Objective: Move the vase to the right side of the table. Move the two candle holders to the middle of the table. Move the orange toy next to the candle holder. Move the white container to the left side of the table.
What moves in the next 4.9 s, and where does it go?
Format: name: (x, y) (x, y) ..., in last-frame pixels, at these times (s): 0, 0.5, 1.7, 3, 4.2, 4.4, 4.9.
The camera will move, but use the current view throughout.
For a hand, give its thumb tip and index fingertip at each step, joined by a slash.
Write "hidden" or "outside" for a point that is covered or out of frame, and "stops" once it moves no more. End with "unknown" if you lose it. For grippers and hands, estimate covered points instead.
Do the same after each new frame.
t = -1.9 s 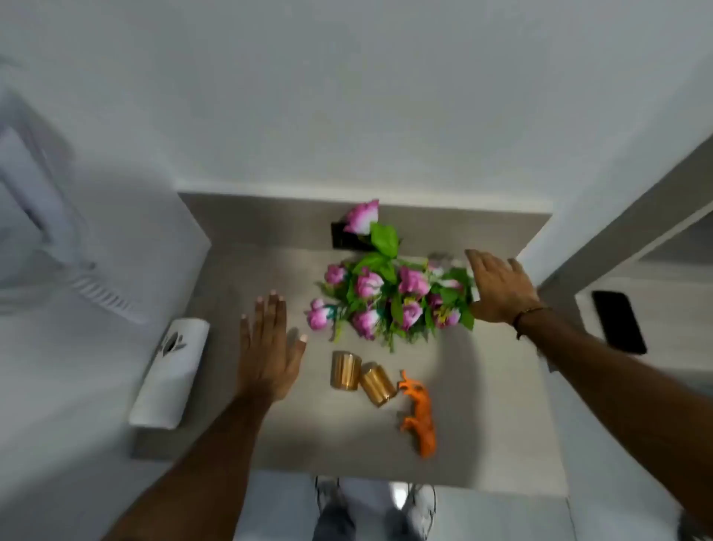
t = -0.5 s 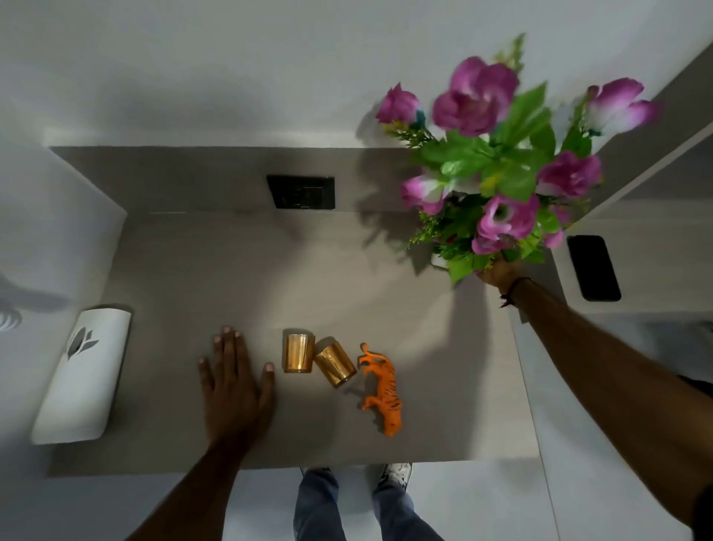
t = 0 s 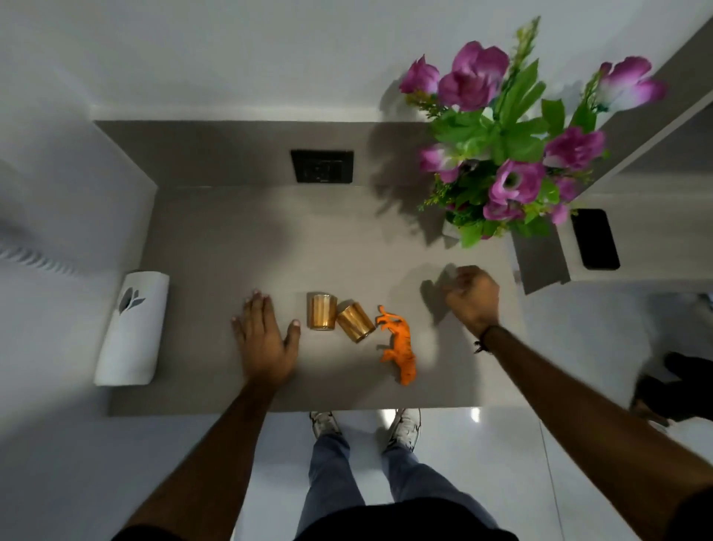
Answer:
gold candle holder: (322, 311) (321, 311) (297, 228) stops
gold candle holder: (355, 321) (349, 325) (357, 227) stops
orange toy tiger: (399, 346) (399, 346) (399, 346) (405, 225) (405, 232) stops
white container with leaf logo: (134, 327) (134, 327) (134, 327) (134, 327) (159, 286) (179, 282) (191, 287)
left hand: (293, 322)/(265, 300) (333, 312)/(319, 314) (328, 327)/(302, 289) (332, 342)/(308, 302) (198, 300)/(140, 305) (226, 285)/(152, 292) (212, 327)/(167, 307)
right hand: (444, 288)/(453, 280) (340, 336)/(356, 325) (389, 293)/(407, 277) (399, 234)/(428, 236) (309, 323)/(343, 285) (309, 322)/(343, 284) (264, 306)/(270, 287)

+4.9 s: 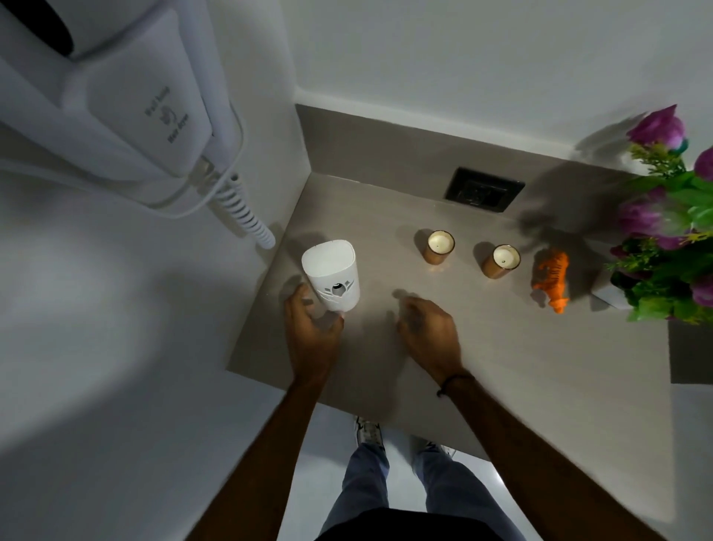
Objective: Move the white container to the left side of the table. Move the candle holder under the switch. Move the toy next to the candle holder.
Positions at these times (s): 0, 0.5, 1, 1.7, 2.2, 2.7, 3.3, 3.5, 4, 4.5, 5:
gold candle holder: (438, 247) (438, 247) (438, 247) (438, 247) (438, 247) (443, 215) (447, 206) stops
gold candle holder: (501, 261) (501, 261) (501, 261) (501, 261) (501, 261) (506, 230) (504, 218) stops
orange toy tiger: (553, 280) (553, 280) (553, 280) (553, 280) (553, 280) (553, 280) (553, 280) (553, 280) (557, 272) (554, 248) (555, 256)
white container with leaf logo: (333, 276) (340, 238) (318, 161) (312, 153) stops
left hand: (341, 319)/(308, 288) (334, 270)/(315, 248) (322, 194)/(307, 176) (330, 220)/(325, 212) (435, 271)/(426, 248) (453, 227)/(437, 205) (456, 218)/(439, 197) (459, 222)/(437, 199) (463, 310)/(437, 273) stops
right hand: (398, 315)/(403, 297) (358, 264)/(348, 240) (346, 189)/(331, 169) (371, 201)/(362, 191) (484, 276)/(506, 274) (491, 237)/(514, 231) (489, 226)/(514, 218) (488, 228)/(516, 219) (555, 273)/(569, 272) (554, 248)/(556, 252) (589, 305)/(602, 318)

